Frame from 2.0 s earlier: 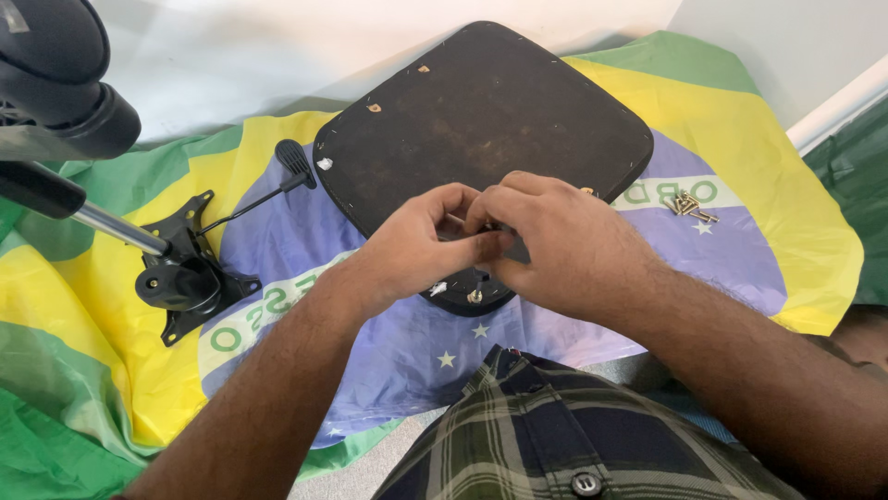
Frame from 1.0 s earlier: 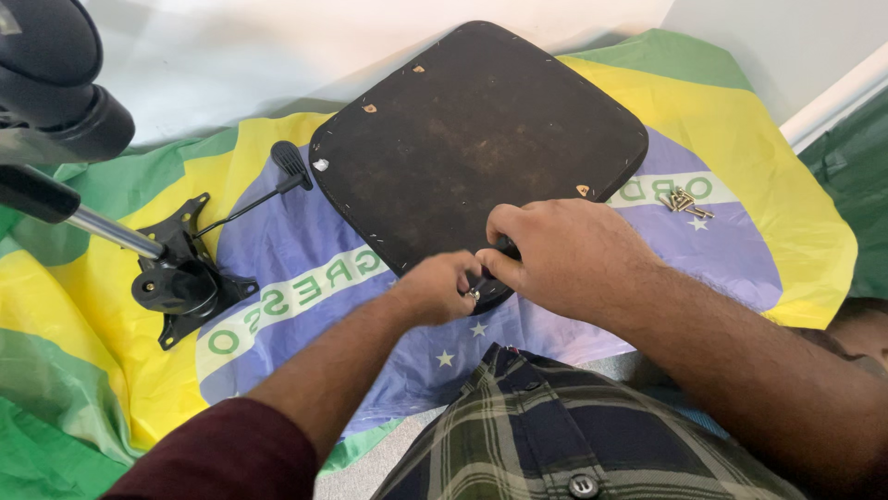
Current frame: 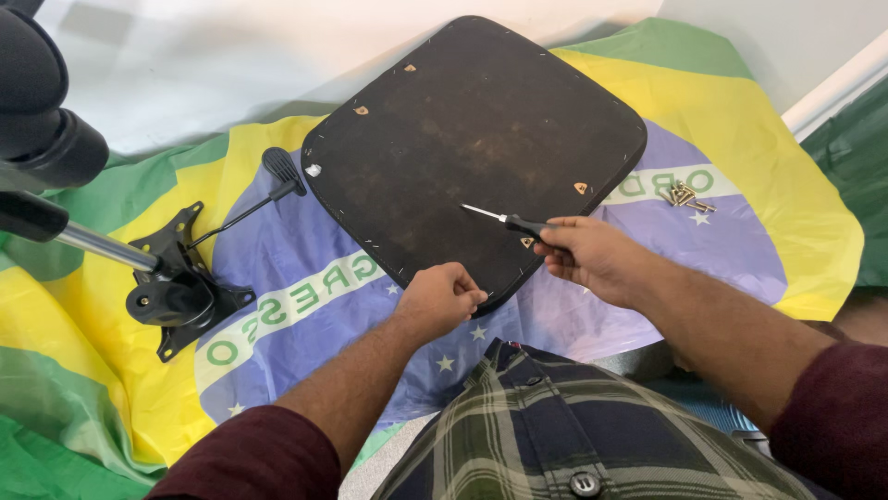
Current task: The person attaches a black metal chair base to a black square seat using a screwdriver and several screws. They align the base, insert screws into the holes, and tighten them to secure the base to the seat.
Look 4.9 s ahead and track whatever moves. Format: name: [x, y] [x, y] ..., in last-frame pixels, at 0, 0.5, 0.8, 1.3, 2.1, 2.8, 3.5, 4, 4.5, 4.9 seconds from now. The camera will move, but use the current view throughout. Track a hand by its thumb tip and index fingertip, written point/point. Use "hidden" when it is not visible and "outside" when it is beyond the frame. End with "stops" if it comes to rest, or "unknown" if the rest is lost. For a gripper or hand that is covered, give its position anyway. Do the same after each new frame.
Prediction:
black square seat: [473, 157] [473, 157] [473, 157] [473, 157] [473, 157] [473, 157] [473, 157] [470, 160] [455, 219] [463, 240]
black-handled screwdriver: [516, 224] [516, 223] [503, 211] [424, 224] stops
small metal screw: hidden hidden hidden [502, 270] [632, 243] [679, 257] hidden hidden hidden hidden
left hand: [479, 299]/[467, 299] [477, 258]/[469, 265] [483, 258]/[476, 256] [500, 270]/[499, 263] [466, 269]/[460, 266] [444, 273]/[438, 261] [361, 263]/[336, 282] [363, 257]/[364, 276] [317, 252]/[304, 279] [325, 259]/[303, 284]
right hand: [547, 230]/[542, 231] [531, 261]/[545, 267] [525, 250]/[534, 243] [507, 279]/[508, 266] [628, 258]/[633, 254] [682, 253]/[692, 254] [648, 159]/[673, 158] [616, 158]/[641, 144] [605, 238]/[613, 217] [610, 294]/[620, 267]

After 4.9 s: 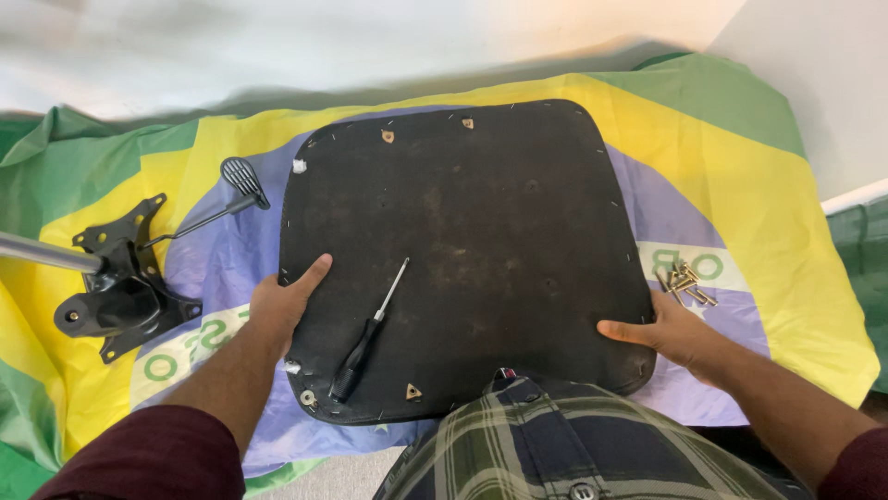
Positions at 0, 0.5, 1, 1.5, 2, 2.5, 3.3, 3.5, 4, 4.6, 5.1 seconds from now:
black square seat: [465, 261] [465, 272] [508, 243] stops
black-handled screwdriver: [372, 328] [372, 328] [399, 306] [502, 315] [642, 249] [631, 269] [662, 238] stops
black chair base with mounting plate and wheels: [122, 275] [122, 275] [122, 275] [122, 275] [122, 275] [122, 275] [122, 275] [158, 249] [165, 237] [200, 162] [433, 155]
left hand: [326, 261]/[301, 282] [336, 268]/[300, 258] [405, 323]/[392, 307] [495, 321]/[517, 312] [443, 343]/[415, 272] [444, 345]/[418, 273] [62, 218]/outside [63, 177]/outside [68, 84]/[2, 76] outside outside
right hand: [599, 326]/[611, 300] [595, 325]/[626, 299] [542, 317]/[548, 293] [545, 342]/[543, 332] [642, 292]/[645, 293] [642, 310]/[650, 304] [552, 293]/[560, 279] [555, 294]/[560, 284] [573, 290]/[578, 283] [562, 246]/[568, 232] [627, 155]/[692, 53]

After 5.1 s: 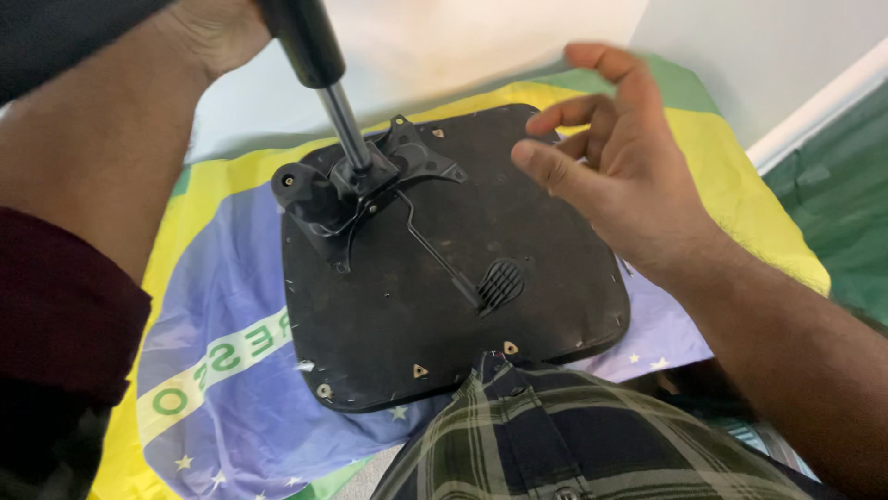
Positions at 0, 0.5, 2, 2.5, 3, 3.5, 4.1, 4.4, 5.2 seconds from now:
black chair base with mounting plate and wheels: [366, 178] [427, 185] [454, 195] [461, 208] [451, 204] [452, 209] [460, 209] stops
left hand: [309, 17]/outside [407, 81]/[362, 41] [386, 281]/[386, 249] [385, 288]/[390, 263] [402, 288]/[377, 255] [387, 292]/[378, 253] [382, 292]/[386, 253] stops
right hand: [532, 158]/[576, 61] [549, 207]/[555, 199] [525, 227]/[533, 208] [538, 242]/[532, 228] [533, 287]/[542, 232] [528, 273]/[538, 226] [540, 262]/[537, 221] [550, 269]/[541, 223] [561, 271]/[542, 231]

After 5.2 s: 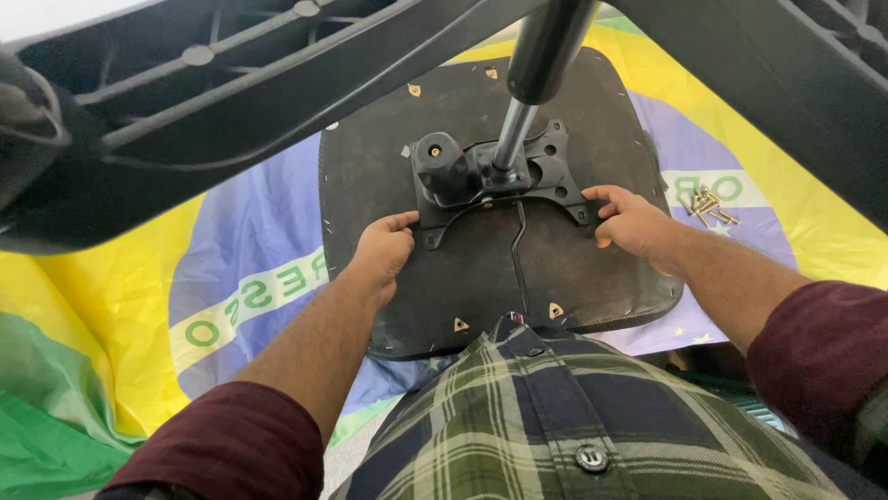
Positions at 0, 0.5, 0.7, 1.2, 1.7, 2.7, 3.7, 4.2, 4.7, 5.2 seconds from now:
black square seat: [494, 206] [494, 206] [494, 206] [494, 206] [494, 206] [494, 206] [486, 211] [480, 195] [482, 187] [482, 187]
black chair base with mounting plate and wheels: [504, 174] [503, 172] [505, 172] [493, 172] [493, 172] [486, 166] [486, 166] [486, 166] [486, 166] [494, 157]
left hand: [411, 247]/[418, 216] [411, 244]/[418, 216] [413, 247]/[421, 214] [445, 252]/[409, 219] [435, 245]/[410, 219] [409, 317]/[354, 280] [408, 370]/[320, 296] [360, 343]/[327, 301] [402, 240]/[403, 204] [403, 245]/[418, 208]
right hand: [603, 243]/[585, 199] [607, 249]/[585, 202] [603, 250]/[587, 201] [582, 278]/[587, 207] [579, 259]/[583, 200] [585, 299]/[638, 241] [569, 334]/[583, 251] [568, 307]/[579, 225] [592, 219]/[596, 187] [587, 218]/[592, 180]

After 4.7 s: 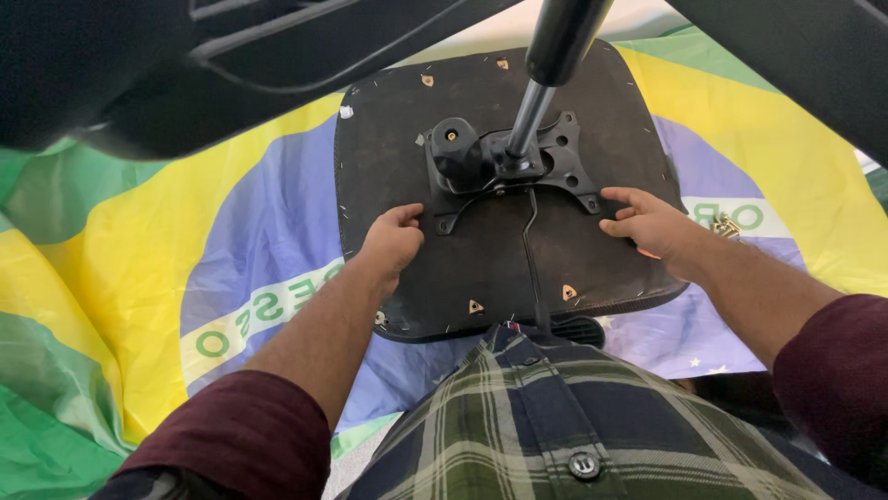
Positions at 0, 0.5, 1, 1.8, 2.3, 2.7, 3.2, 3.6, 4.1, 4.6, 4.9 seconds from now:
black chair base with mounting plate and wheels: [515, 160] [522, 157] [523, 155] [512, 146] [509, 146] [514, 148] [522, 119] stops
left hand: [419, 240]/[420, 207] [421, 244]/[436, 210] [419, 244]/[439, 213] [450, 238]/[427, 213] [451, 238]/[428, 213] [448, 240]/[427, 215] [438, 248]/[427, 216] [439, 258]/[430, 219] [437, 264]/[429, 225] [435, 255]/[428, 219] [433, 251]/[427, 217]
right hand: [602, 227]/[606, 197] [598, 225]/[603, 190] [600, 227]/[603, 186] [591, 219]/[602, 184] [592, 218]/[601, 184] [594, 234]/[600, 186] [598, 257]/[615, 212] [597, 267]/[613, 222] [631, 266]/[649, 242] [711, 253]/[726, 241] [705, 233]/[734, 202]

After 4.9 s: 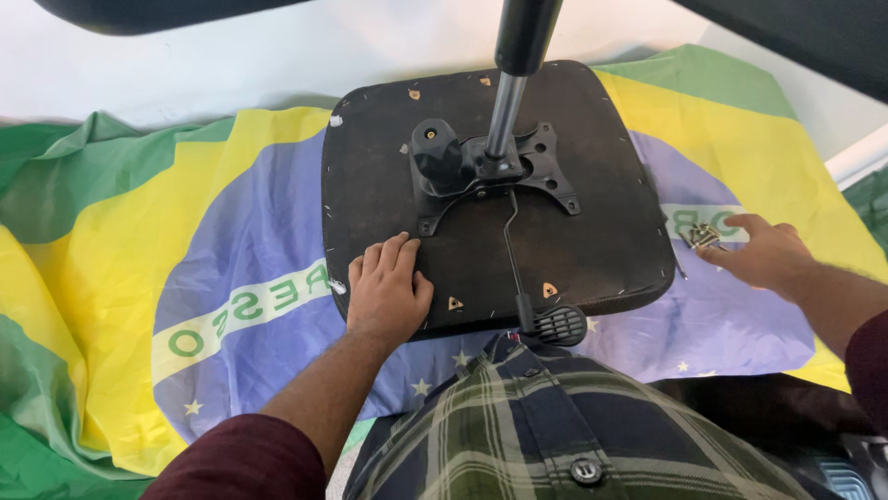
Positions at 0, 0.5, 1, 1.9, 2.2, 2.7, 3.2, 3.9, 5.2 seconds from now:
brass screw: hidden hidden hidden hidden [719, 226] [659, 228] [580, 232] [475, 202] [418, 243]
left hand: [418, 276]/[412, 241] [420, 272]/[416, 238] [419, 274]/[415, 239] [417, 259]/[413, 246] [416, 248]/[412, 240] [416, 253]/[412, 240] [467, 248]/[472, 230] [467, 212]/[469, 207] [419, 247]/[418, 233]
right hand: [700, 255]/[729, 223] [695, 242]/[712, 209] [720, 241]/[719, 233] [707, 238]/[736, 223] [715, 238]/[734, 237] [724, 225]/[740, 236] [598, 228]/[598, 258] [528, 234]/[514, 227] [505, 257]/[501, 244]

